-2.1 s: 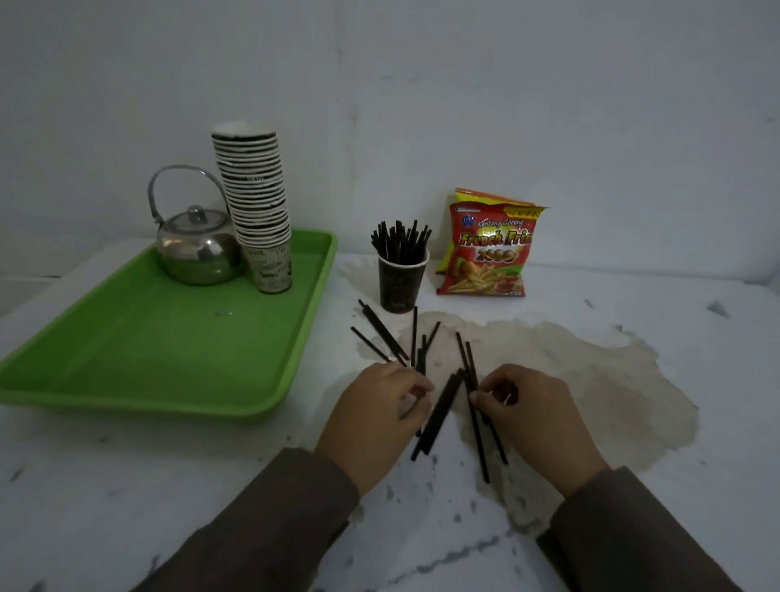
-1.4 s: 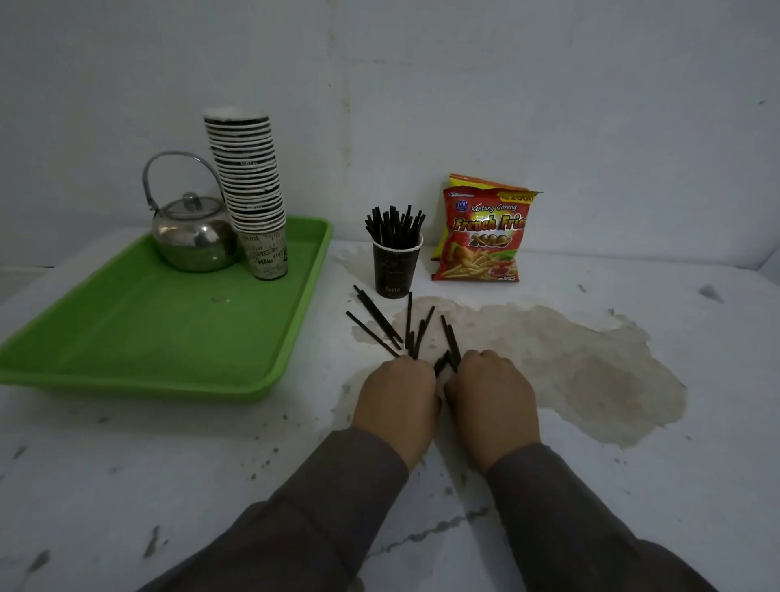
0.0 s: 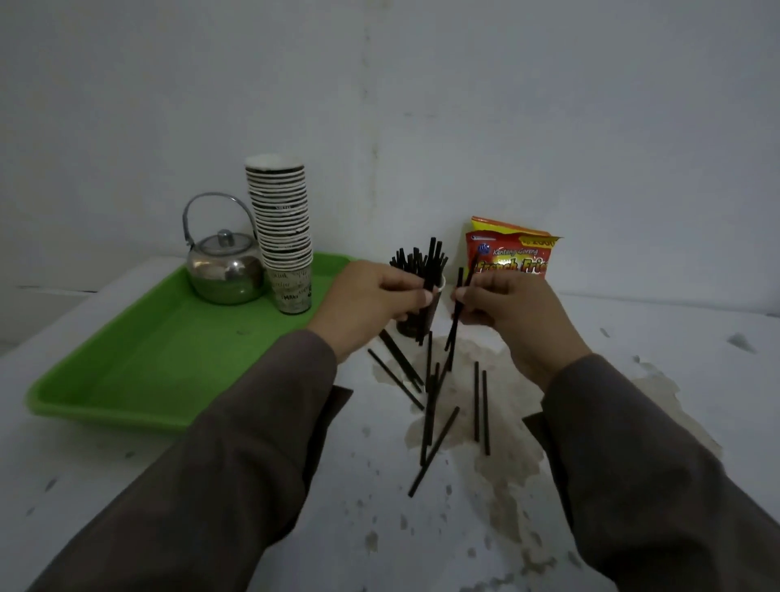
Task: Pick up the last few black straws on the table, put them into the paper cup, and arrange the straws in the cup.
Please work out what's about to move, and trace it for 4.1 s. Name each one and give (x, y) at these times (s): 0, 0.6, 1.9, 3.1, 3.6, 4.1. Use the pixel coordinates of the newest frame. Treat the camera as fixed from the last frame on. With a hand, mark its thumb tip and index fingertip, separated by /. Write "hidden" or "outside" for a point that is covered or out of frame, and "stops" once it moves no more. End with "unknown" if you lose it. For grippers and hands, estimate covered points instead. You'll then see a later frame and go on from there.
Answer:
small bunch of black straws: (429, 293) (418, 208) hidden hidden hidden hidden
small bunch of black straws: (457, 311) (442, 219) hidden hidden hidden hidden
small bunch of black straws: (429, 417) (429, 417) (429, 417) (416, 441) (428, 400) (413, 413)
small bunch of black straws: (481, 408) (481, 408) (481, 408) (473, 395) (462, 393) (463, 383)
left hand: (429, 293)/(431, 281) (421, 220)/(431, 147) (400, 247)/(428, 237) (425, 416)/(421, 423) (425, 414)/(413, 420) (419, 410)/(423, 400)
right hand: (460, 290)/(455, 297) (447, 205)/(454, 159) (457, 256)/(437, 231) (479, 404)/(478, 408) (479, 396)/(473, 402) (471, 387)/(468, 381)

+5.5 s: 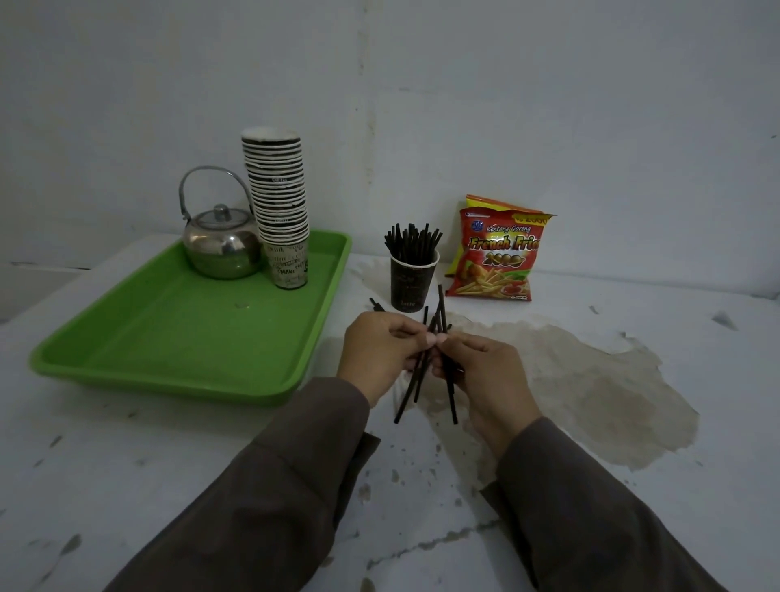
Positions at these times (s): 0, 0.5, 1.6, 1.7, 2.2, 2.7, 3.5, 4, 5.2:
small bunch of black straws: (417, 364) (419, 258) (415, 156) (409, 176) (402, 207) hidden hidden hidden hidden
small bunch of black straws: (446, 354) (445, 249) (438, 193) (435, 202) (430, 218) hidden hidden hidden hidden
small bunch of black straws: (420, 367) (420, 367) (420, 367) (420, 367) (420, 367) (420, 367) (420, 367) (410, 390) (458, 339)
left hand: (435, 339)/(432, 335) (424, 249)/(426, 218) (420, 146)/(433, 89) (415, 166)/(424, 111) (405, 211)/(410, 177) (411, 223)/(413, 221) (379, 340)/(404, 337) (378, 353)/(392, 355) (417, 329)/(418, 324)
right hand: (440, 336)/(427, 335) (438, 248)/(453, 190) (432, 195)/(438, 158) (429, 204)/(433, 169) (428, 228)/(424, 200) (426, 227)/(419, 220) (431, 353)/(414, 347) (421, 400)/(410, 400) (472, 342)/(469, 354)

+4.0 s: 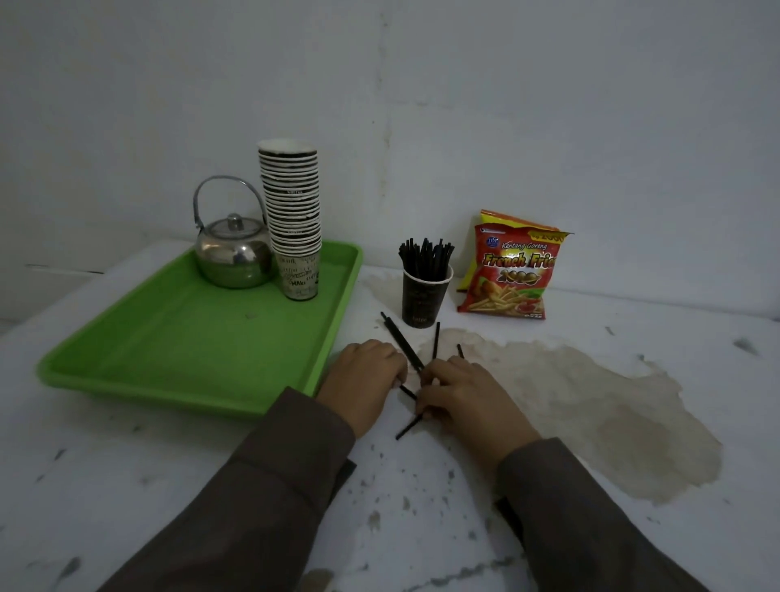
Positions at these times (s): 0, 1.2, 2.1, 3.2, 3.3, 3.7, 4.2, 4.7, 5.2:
small bunch of black straws: (435, 349) (443, 346) (421, 334) (435, 280) (435, 274) (432, 203) (429, 233) hidden hidden
small bunch of black straws: (423, 413) (470, 362) (442, 344) (436, 291) (437, 288) (465, 226) (445, 250) hidden hidden
left hand: (389, 371)/(403, 373) (428, 346)/(429, 340) (422, 319)/(426, 311) (430, 274)/(426, 269) (429, 268)/(426, 264) (438, 198)/(432, 195) (429, 247)/(451, 192) (432, 245)/(439, 227) (400, 244)/(413, 220)
right hand: (433, 422)/(421, 421) (485, 361)/(482, 374) (435, 319)/(421, 313) (434, 263)/(427, 270) (433, 262)/(427, 268) (466, 214)/(492, 152) (444, 250)/(445, 207) (440, 256)/(431, 236) (454, 267)/(451, 259)

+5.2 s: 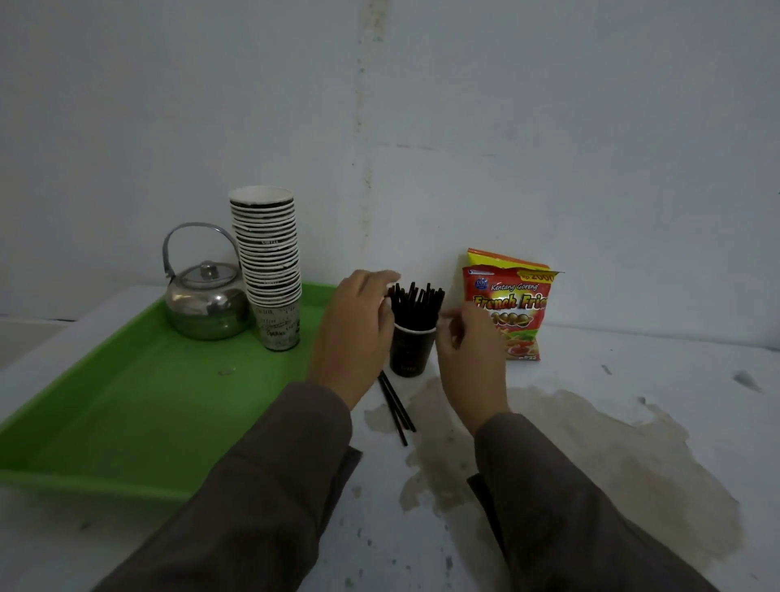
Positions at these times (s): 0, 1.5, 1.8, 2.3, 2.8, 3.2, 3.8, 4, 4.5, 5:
dark paper cup of straws: (412, 348) (412, 348) (412, 348) (412, 348) (412, 348) (412, 348) (412, 348) (412, 348) (411, 346) (402, 326)
bunch of three black straws: (396, 404) (408, 384) (426, 302) (432, 272) (429, 278) (425, 296) hidden hidden hidden hidden
left hand: (384, 296)/(397, 270) (403, 378)/(405, 382) (425, 293)/(422, 274) (428, 268)/(438, 218) (424, 267)/(424, 237) (415, 298)/(415, 290) (400, 301)/(413, 281) (378, 301)/(400, 265) (400, 339)/(406, 292) (407, 318)/(402, 295)
right hand: (442, 318)/(439, 309) (406, 383)/(403, 392) (426, 307)/(426, 301) (433, 278)/(444, 201) (432, 288)/(446, 226) (429, 315)/(430, 285) (436, 306)/(430, 284) (448, 297)/(442, 279) (415, 329)/(423, 298) (401, 309)/(415, 282)

